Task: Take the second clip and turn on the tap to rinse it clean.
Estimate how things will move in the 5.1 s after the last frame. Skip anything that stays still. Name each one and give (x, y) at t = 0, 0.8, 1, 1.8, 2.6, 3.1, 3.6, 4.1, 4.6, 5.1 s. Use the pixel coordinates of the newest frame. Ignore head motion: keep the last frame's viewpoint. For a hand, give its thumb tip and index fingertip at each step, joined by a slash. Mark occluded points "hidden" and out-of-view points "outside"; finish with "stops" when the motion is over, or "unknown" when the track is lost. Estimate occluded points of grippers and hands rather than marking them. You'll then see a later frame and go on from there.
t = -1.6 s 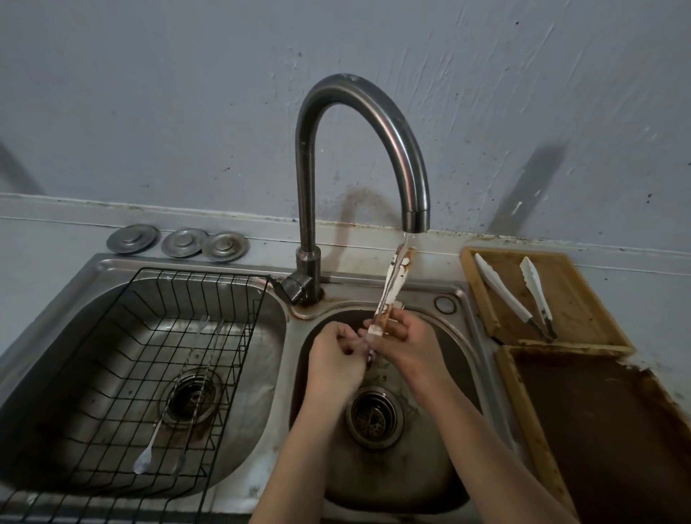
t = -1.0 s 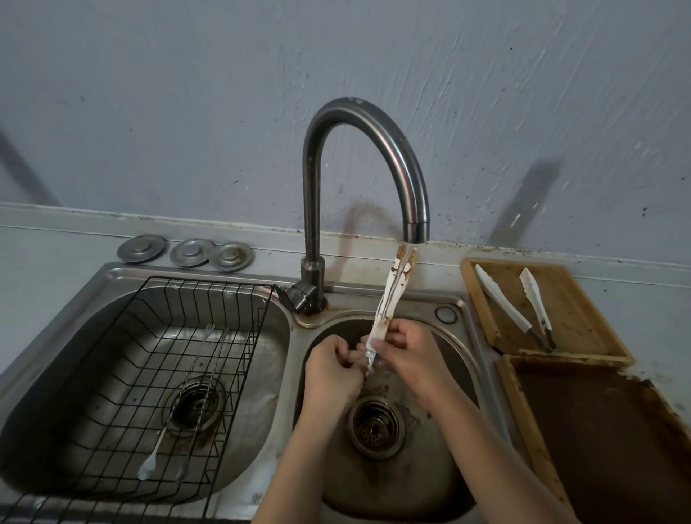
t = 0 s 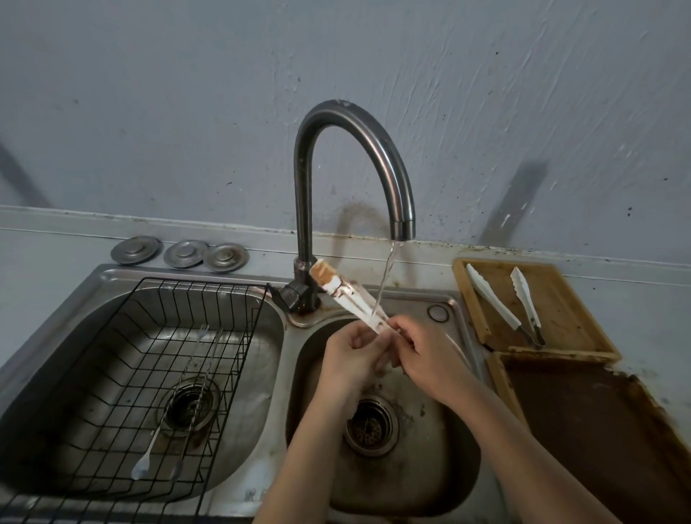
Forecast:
white tongs with metal hinge: (360, 306) (349, 322) (339, 312) (379, 344) (408, 353) (424, 340) (422, 333) (430, 338) (417, 342) (412, 339)
left hand: (390, 333)/(395, 328) (362, 332)/(372, 331) (355, 325)/(370, 325) (368, 330)/(391, 351) (347, 334)/(396, 361) (355, 336)/(376, 356) (361, 332)/(372, 337) (367, 341)/(376, 332) (366, 333)/(364, 315) (363, 343)/(362, 334)
right hand: (385, 331)/(375, 331) (374, 345)/(364, 345) (361, 322)/(365, 341) (401, 344)/(405, 351) (436, 357)/(434, 360) (441, 361)/(436, 359) (449, 360)/(441, 336) (471, 344)/(472, 361) (451, 363)/(448, 370) (452, 362)/(450, 367)

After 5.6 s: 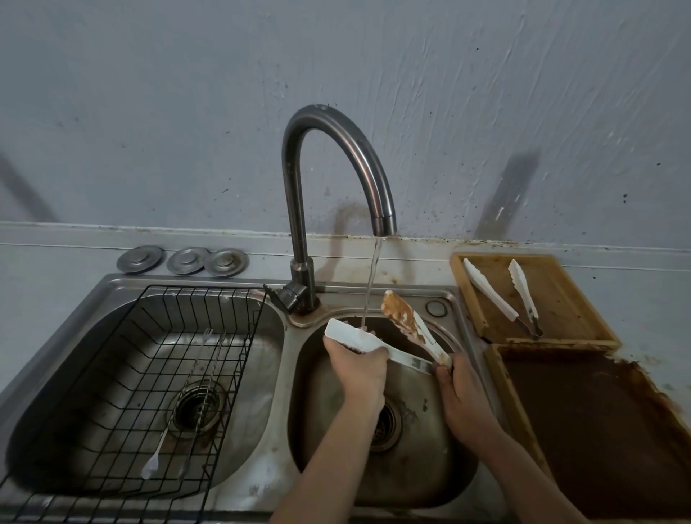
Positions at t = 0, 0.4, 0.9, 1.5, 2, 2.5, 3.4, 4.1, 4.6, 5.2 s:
white tongs with metal hinge: (399, 340) (417, 339) (409, 334) (386, 335) (391, 302) (351, 305) (349, 309) (358, 324) (383, 351) (400, 363)
left hand: (387, 346)/(351, 324) (376, 319)/(376, 310) (365, 311)/(369, 305) (347, 308)/(351, 305) (347, 323)/(352, 308) (364, 345)/(365, 327) (375, 339)/(377, 334) (376, 330)/(386, 342) (370, 333)/(388, 352) (375, 347)/(369, 353)
right hand: (435, 364)/(436, 373) (434, 361)/(428, 384) (425, 371)/(427, 380) (418, 363)/(399, 365) (396, 344)/(393, 325) (359, 341)/(357, 330) (374, 330)/(375, 347) (394, 331)/(397, 356) (419, 351)/(431, 378) (437, 361)/(450, 386)

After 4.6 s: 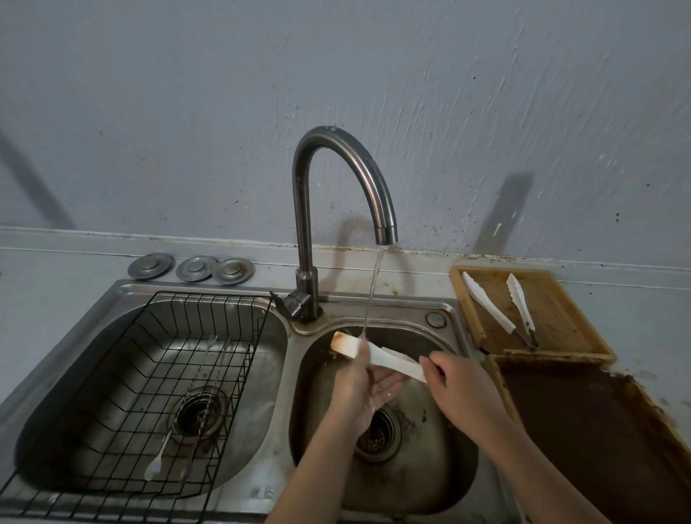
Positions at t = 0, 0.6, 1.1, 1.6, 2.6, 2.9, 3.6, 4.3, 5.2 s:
white tongs with metal hinge: (383, 358) (399, 371) (402, 363) (411, 347) (393, 361) (387, 361) (392, 365) (368, 341) (342, 360)
left hand: (371, 340)/(388, 359) (375, 355)/(369, 361) (365, 339)/(364, 338) (347, 336)/(356, 322) (388, 352)/(384, 342) (382, 323)/(390, 336) (363, 306)/(367, 313) (360, 368)/(380, 364) (308, 362)/(313, 360)
right hand: (418, 359)/(429, 384) (435, 368)/(447, 393) (432, 359)/(442, 386) (422, 364)/(441, 359) (416, 350)/(404, 402) (405, 354)/(404, 402) (411, 361)/(412, 402) (362, 312)/(364, 286) (342, 365)/(359, 338)

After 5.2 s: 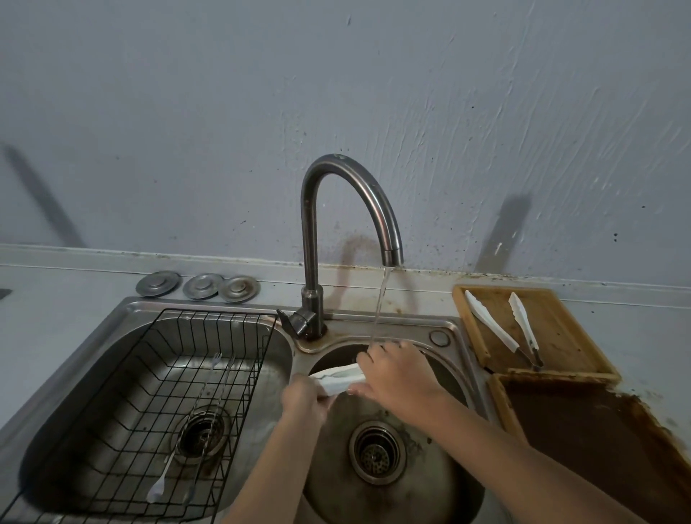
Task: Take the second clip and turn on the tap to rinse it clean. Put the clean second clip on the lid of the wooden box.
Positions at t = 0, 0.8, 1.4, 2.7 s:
white tongs with metal hinge: (348, 377) (381, 358) (393, 439) (521, 325)
left hand: (313, 379)/(318, 377) (292, 317)/(287, 313) (300, 321)/(288, 308) (479, 349)/(491, 329)
right hand: (348, 382)/(364, 355) (392, 346)/(373, 383) (389, 425)/(417, 424) (521, 331)/(546, 319)

